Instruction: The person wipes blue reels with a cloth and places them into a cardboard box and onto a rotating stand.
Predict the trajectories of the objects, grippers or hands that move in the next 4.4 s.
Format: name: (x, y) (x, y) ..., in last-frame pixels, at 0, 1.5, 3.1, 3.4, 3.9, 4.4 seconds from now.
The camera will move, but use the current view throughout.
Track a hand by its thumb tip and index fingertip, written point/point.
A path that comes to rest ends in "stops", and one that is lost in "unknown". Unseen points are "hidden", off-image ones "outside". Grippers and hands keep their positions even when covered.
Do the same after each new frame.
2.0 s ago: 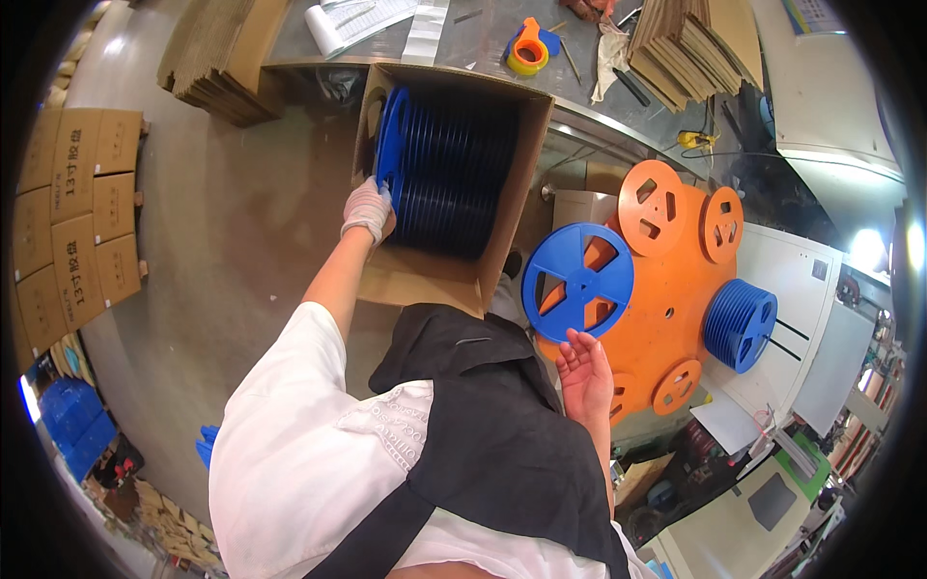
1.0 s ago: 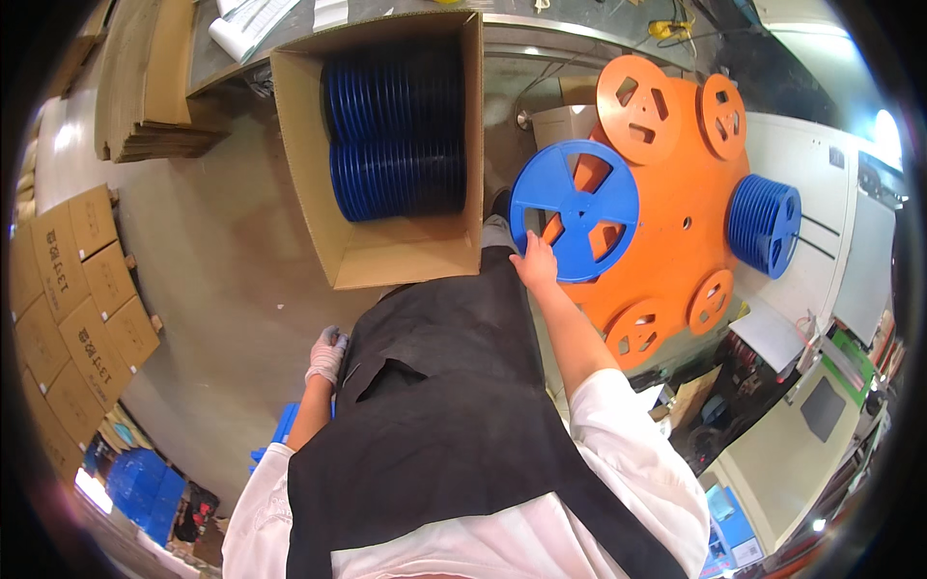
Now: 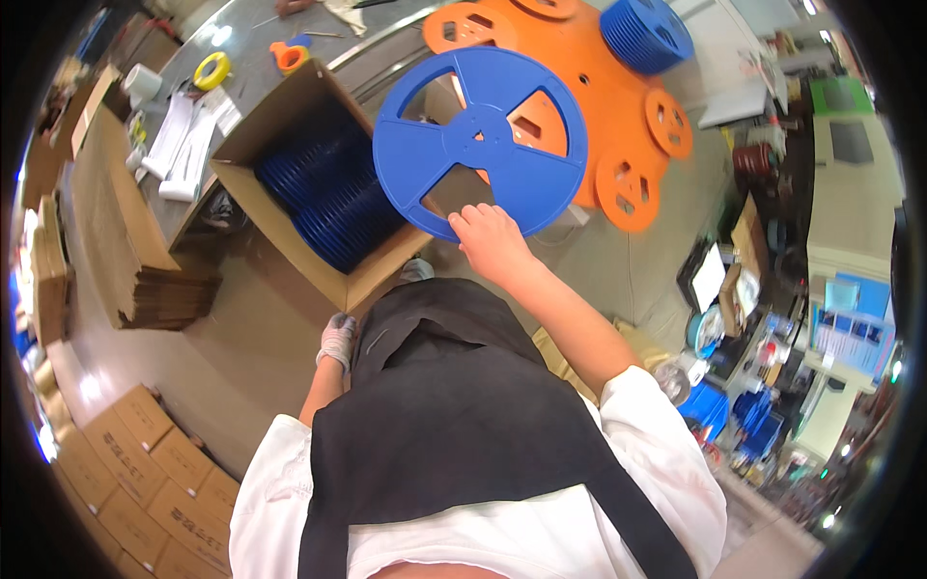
blue plastic reel: (479, 139) (680, 322) (698, 329) (696, 338) (686, 341) (604, 374)
brown cloth: hidden hidden (593, 350) (587, 352) (580, 350) (564, 330)
left hand: (353, 317)/(350, 313) (424, 276)/(419, 271) (623, 312)/(620, 323) (615, 315)/(608, 328) (607, 316)/(600, 329) (596, 316)/(595, 325)
right hand: (468, 243)/(458, 221) (704, 411)/(697, 392) (720, 399)/(728, 387) (711, 426)/(722, 418) (691, 421)/(707, 412) (569, 442)/(583, 432)

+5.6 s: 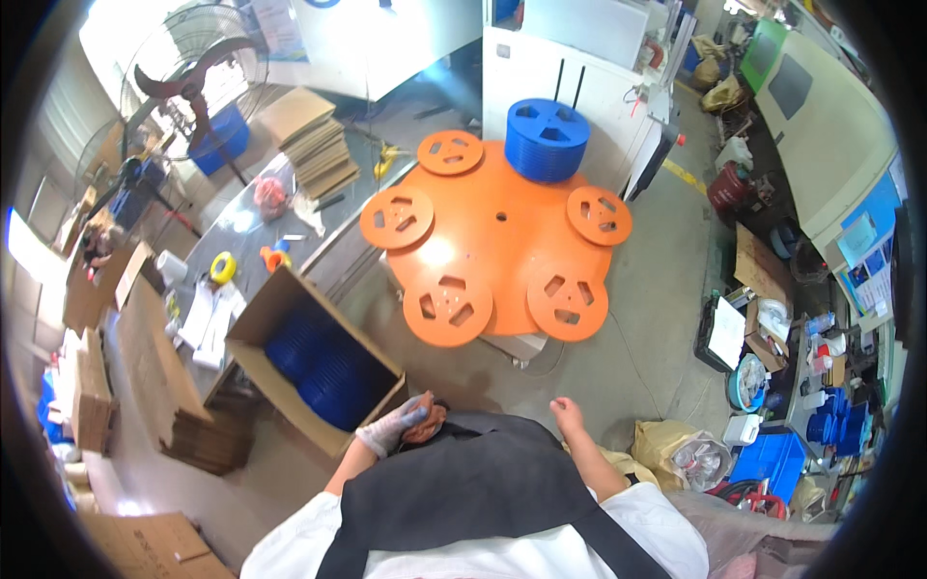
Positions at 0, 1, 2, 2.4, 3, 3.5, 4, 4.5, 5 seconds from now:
stack of blue reels: (546, 136) (542, 131) (517, 203) (361, 366) (245, 413) (247, 356) (226, 378) (236, 369) (232, 367)
blue plastic reel: (547, 120) (524, 68) (426, 146) (127, 475) (89, 487) hidden hidden hidden hidden
brown cloth: (424, 423) (434, 369) (427, 379) (369, 456) (254, 440) (255, 365) (228, 393) (249, 379) (263, 379)
left hand: (423, 409)/(432, 417) (418, 358)/(422, 366) (422, 370)/(422, 372) (353, 454)/(356, 453) (272, 438)/(251, 431) (264, 376)/(245, 357) (237, 392)/(222, 372) (254, 378)/(247, 362) (272, 385)/(261, 368)
right hand: (548, 408)/(556, 404) (547, 173)/(553, 155) (529, 205)/(529, 209) (369, 287)/(370, 298) (276, 392)/(293, 413) (270, 339)/(279, 361) (246, 366)/(253, 391) (258, 366)/(264, 387) (251, 362)/(259, 384)

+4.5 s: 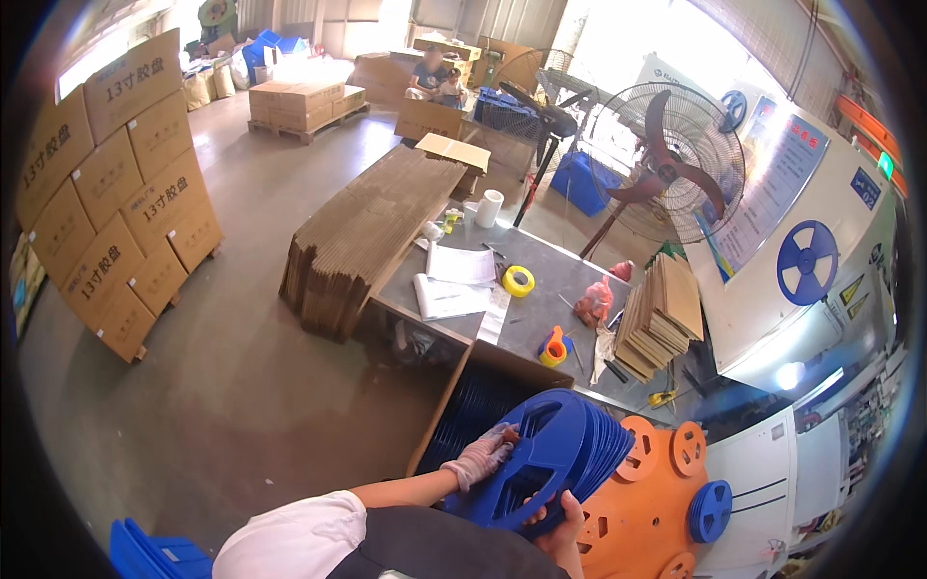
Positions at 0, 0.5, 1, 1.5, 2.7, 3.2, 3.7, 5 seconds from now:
stack of blue reels: (547, 460) (555, 463) (542, 470) (542, 472) (437, 455) (504, 458) (519, 476) (533, 476)
blue plastic reel: (524, 457) (531, 460) (523, 462) (525, 463) (421, 454) (493, 449) (513, 466) (517, 467)
brown cloth: (505, 439) (505, 447) (453, 483) (449, 508) (404, 521) (426, 498) (446, 497) (446, 503)
left hand: (514, 450)/(521, 429) (505, 461)/(515, 441) (446, 490)/(468, 474) (454, 513)/(465, 497) (415, 528)/(409, 490) (440, 510)/(446, 482) (456, 506)/(467, 487) (452, 514)/(466, 489)
right hand: (572, 492)/(549, 501) (580, 492)/(557, 502) (583, 485)/(567, 494) (583, 486)/(567, 495) (493, 429)/(485, 443) (564, 455)/(553, 465) (584, 478)/(572, 486) (587, 480)/(573, 489)

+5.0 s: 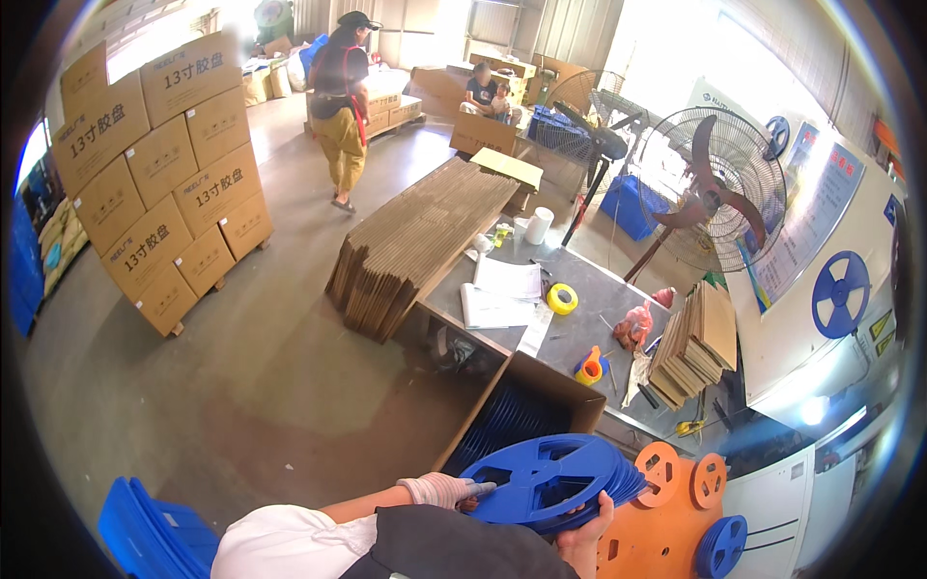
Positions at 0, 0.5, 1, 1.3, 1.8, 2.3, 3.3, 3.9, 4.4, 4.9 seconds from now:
stack of blue reels: (555, 483) (556, 485) (559, 496) (564, 499) (580, 499) (583, 499) (578, 500) (583, 509) (600, 538) (607, 540)
blue plastic reel: (540, 475) (542, 476) (548, 486) (555, 490) (565, 485) (516, 389) (499, 394) (485, 398) stops
blue plastic reel: hidden hidden hidden hidden hidden (574, 496) (570, 493) (575, 502) (594, 532) (601, 535)
brown cloth: (465, 504) (467, 504) (471, 509) (477, 510) (485, 498) (431, 466) (409, 466) (425, 451) (455, 448) (466, 439)
left hand: (469, 515)/(487, 492) (470, 514)/(490, 489) (485, 510)/(486, 501) (503, 500)/(489, 511) (510, 502)/(497, 503) (449, 430)/(455, 427) (398, 428)/(426, 428) (443, 422)/(438, 427) (464, 421)/(462, 414) (474, 416)/(472, 413)
right hand: (606, 493)/(591, 500) (606, 494)/(593, 500) (610, 504)/(595, 510) (616, 511)/(602, 514) (635, 498)/(617, 495) (636, 503)/(617, 503) (623, 513)/(607, 513) (620, 526)/(607, 524) (635, 556)/(621, 554) (638, 562)/(626, 559)

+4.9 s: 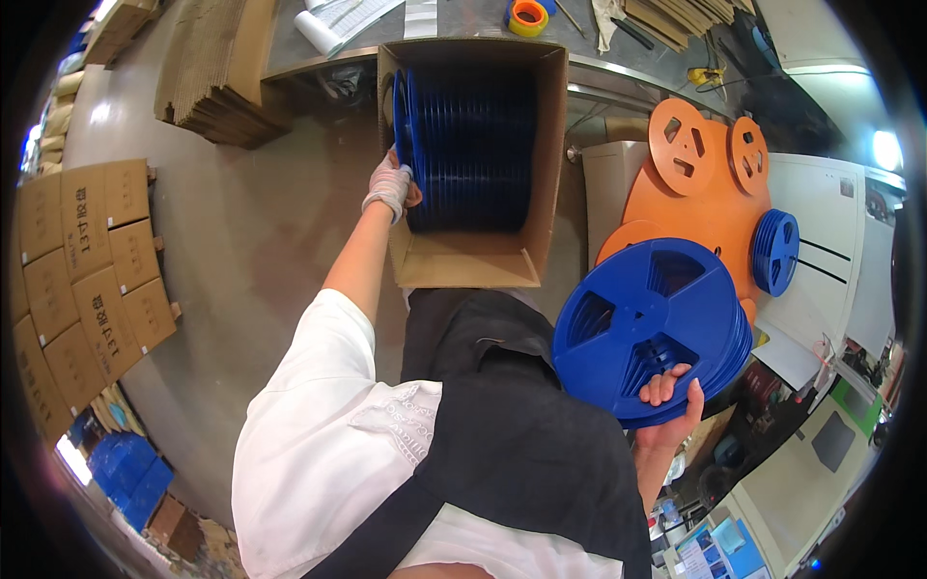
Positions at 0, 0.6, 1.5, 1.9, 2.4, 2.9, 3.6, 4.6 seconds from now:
stack of blue reels: (652, 331) (620, 320) (522, 310) (519, 326) (525, 328) (525, 329) (505, 313) (552, 319)
blue plastic reel: (642, 321) (609, 309) (505, 298) (502, 317) (510, 320) (502, 324) (481, 310) (522, 279)
brown cloth: (413, 194) (389, 300) (410, 235) (469, 290) (481, 261) (561, 323) (510, 261) (407, 335)
left hand: (402, 161)/(400, 155) (389, 278)/(379, 257) (431, 257)/(418, 210) (466, 338)/(485, 302) (476, 331)/(520, 299) (541, 348)/(591, 329) (491, 296)/(519, 271) (415, 336)/(426, 309)
right hand: (697, 380)/(681, 371) (697, 388)/(676, 376) (681, 417)/(643, 404) (660, 428)/(623, 415) (664, 423)/(629, 413) (647, 405)/(610, 400) (630, 381)/(595, 380) (705, 293)/(652, 284)

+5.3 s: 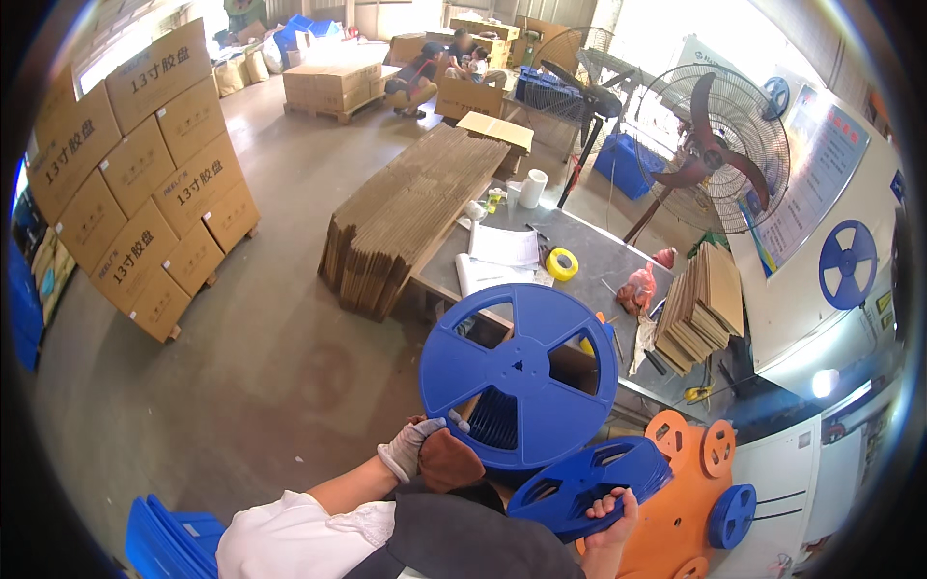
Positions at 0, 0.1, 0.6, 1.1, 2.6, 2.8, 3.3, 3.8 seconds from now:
stack of blue reels: (591, 486) (591, 483) (591, 468) (592, 475) (584, 470) (570, 473) (542, 460) (552, 471)
blue plastic reel: (519, 371) (519, 372) (509, 385) (511, 395) (509, 384) (482, 369) (417, 349) (436, 355)
brown cloth: (449, 459) (450, 459) (440, 469) (441, 475) (438, 474) (418, 467) (380, 461) (384, 452)
left hand: (442, 421)/(452, 422) (444, 422)/(454, 423) (436, 434)/(449, 435) (440, 440)/(450, 440) (433, 439)/(447, 437) (407, 426)/(423, 427) (358, 424)/(370, 420) (362, 413)/(370, 412)
right hand: (631, 491)/(617, 493) (626, 489)/(613, 491) (613, 479)/(601, 482) (612, 484)/(599, 487) (607, 475)/(587, 475) (605, 473)/(580, 476) (594, 467)/(568, 470) (591, 482)/(569, 483)

